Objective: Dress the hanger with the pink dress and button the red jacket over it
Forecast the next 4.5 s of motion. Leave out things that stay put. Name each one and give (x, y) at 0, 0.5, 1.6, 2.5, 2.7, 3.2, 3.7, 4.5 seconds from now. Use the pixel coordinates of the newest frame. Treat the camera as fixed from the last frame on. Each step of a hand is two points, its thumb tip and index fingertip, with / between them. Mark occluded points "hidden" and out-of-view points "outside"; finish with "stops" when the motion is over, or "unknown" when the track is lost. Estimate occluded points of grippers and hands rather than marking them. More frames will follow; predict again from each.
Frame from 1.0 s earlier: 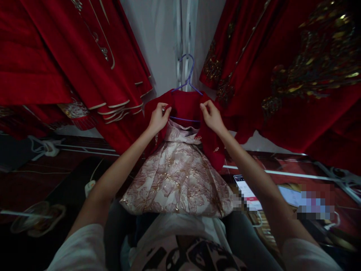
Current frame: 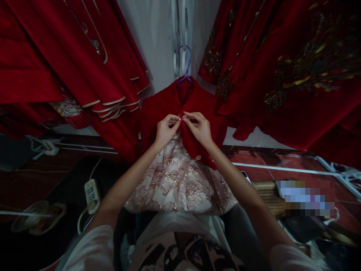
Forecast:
red jacket: (185, 113) (185, 112) (185, 116) (185, 121) (184, 121) (184, 121) (184, 121) (183, 117)
left hand: (180, 122)/(180, 120) (184, 121)/(184, 120) (178, 137)/(180, 124) (182, 137)/(182, 135) (175, 135)/(175, 134) (165, 135)/(162, 131) (167, 131)/(163, 129) (166, 130)/(164, 128)
right hand: (186, 120)/(184, 113) (188, 119)/(185, 110) (189, 136)/(193, 126) (192, 135)/(199, 125) (184, 138)/(188, 133) (179, 142)/(184, 139) (175, 134)/(179, 130) (169, 128)/(169, 126)

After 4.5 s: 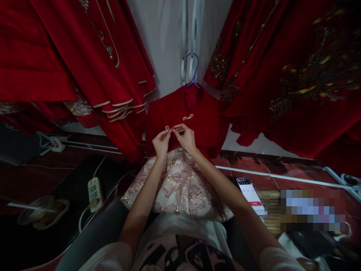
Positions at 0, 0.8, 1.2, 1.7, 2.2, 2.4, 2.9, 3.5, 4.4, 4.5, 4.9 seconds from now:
left hand: (170, 132)/(169, 130) (169, 152)/(169, 144) (169, 149)/(165, 137) (170, 142)/(168, 141) (175, 151)/(175, 146) (174, 149)/(172, 144) (175, 149)/(174, 146) (177, 151)/(171, 145) (177, 149)/(175, 148) stops
right hand: (174, 130)/(174, 128) (187, 152)/(188, 148) (188, 151)/(190, 149) (190, 149)/(194, 147) (178, 150)/(180, 148) (178, 148)/(180, 147) (179, 147)/(180, 146) (183, 148)/(186, 141) (180, 149)/(181, 146) stops

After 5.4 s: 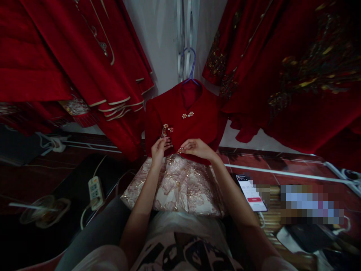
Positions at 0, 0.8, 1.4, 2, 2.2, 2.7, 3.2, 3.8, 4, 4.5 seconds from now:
red jacket: (187, 120) (188, 121) (188, 122) (190, 123) (191, 124) (186, 123) (187, 101) (189, 103) (186, 104) (186, 111)
left hand: (166, 138)/(168, 137) (170, 129)/(171, 128) (178, 119)/(181, 120) (192, 118)/(191, 117) (191, 116)/(192, 114) (190, 113)/(189, 107) (160, 96)/(159, 88) (155, 98)/(154, 104) (146, 96)/(149, 103) (152, 104)/(155, 109)
right hand: (183, 151)/(182, 149) (186, 154)/(184, 150) (189, 156)/(186, 152) (192, 156)/(188, 152) (193, 151)/(189, 148) (191, 94)/(191, 92) (203, 102)/(211, 98) (218, 93)/(218, 97) (216, 92)/(218, 97) (214, 92)/(216, 104)

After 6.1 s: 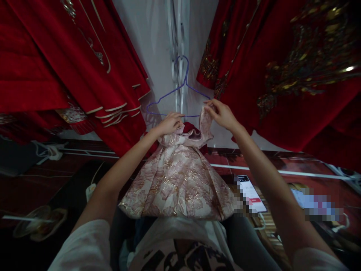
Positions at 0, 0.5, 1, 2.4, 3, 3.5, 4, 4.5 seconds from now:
red jacket: (190, 129) (190, 129) (190, 129) (190, 129) (190, 129) (179, 127) (178, 127) (146, 129)
left hand: (181, 125)/(182, 127) (180, 130)/(181, 132) (179, 129)/(181, 131) (143, 115)/(144, 116) (149, 114)/(151, 114) (156, 135)/(157, 131) (151, 108)/(150, 112) (156, 94)/(152, 95)
right hand: (205, 109)/(204, 109) (235, 117)/(235, 117) (236, 116)/(236, 116) (216, 96)/(216, 98) (215, 98)/(215, 100) (215, 98)/(215, 101) (214, 98)/(214, 101) (217, 96)/(216, 97)

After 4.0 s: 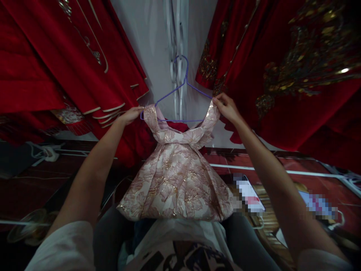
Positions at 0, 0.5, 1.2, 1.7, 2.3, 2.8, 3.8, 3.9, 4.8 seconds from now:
red jacket: (178, 127) (146, 130) (156, 125) (168, 112) (182, 110) (182, 114) (177, 120) stops
pink brocade dress: (179, 170) (180, 168) (180, 170) (173, 183) stops
left hand: (150, 108)/(149, 112) (155, 94)/(150, 95) (170, 95)/(169, 96) (167, 101)/(164, 102) (159, 111)/(162, 109) (163, 115)/(163, 111) (176, 127)/(175, 124) (177, 127)/(176, 124) (179, 128)/(180, 125)
right hand: (213, 98)/(213, 101) (216, 96)/(216, 97) (197, 106)/(204, 110) unknown

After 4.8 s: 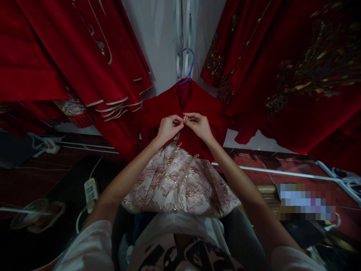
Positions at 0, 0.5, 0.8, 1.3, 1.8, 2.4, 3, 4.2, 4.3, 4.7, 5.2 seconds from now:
red jacket: (185, 113) (184, 116) (185, 118) (185, 120) stops
left hand: (183, 124)/(184, 122) (181, 125)/(185, 124) (178, 127)/(184, 129) (168, 135)/(170, 136) (165, 133)/(160, 130) (164, 133)/(163, 130) (163, 144)/(161, 141) (160, 141)/(159, 141) (162, 143)/(160, 141) stops
right hand: (185, 122)/(183, 115) (187, 143)/(187, 124) (185, 142)/(187, 135) (173, 138)/(173, 133) (168, 133)/(171, 130) (167, 129)/(167, 128) (183, 141)/(178, 139) (182, 150)/(182, 146) (177, 151)/(177, 148) (163, 142)/(164, 140) (165, 142)/(165, 141)

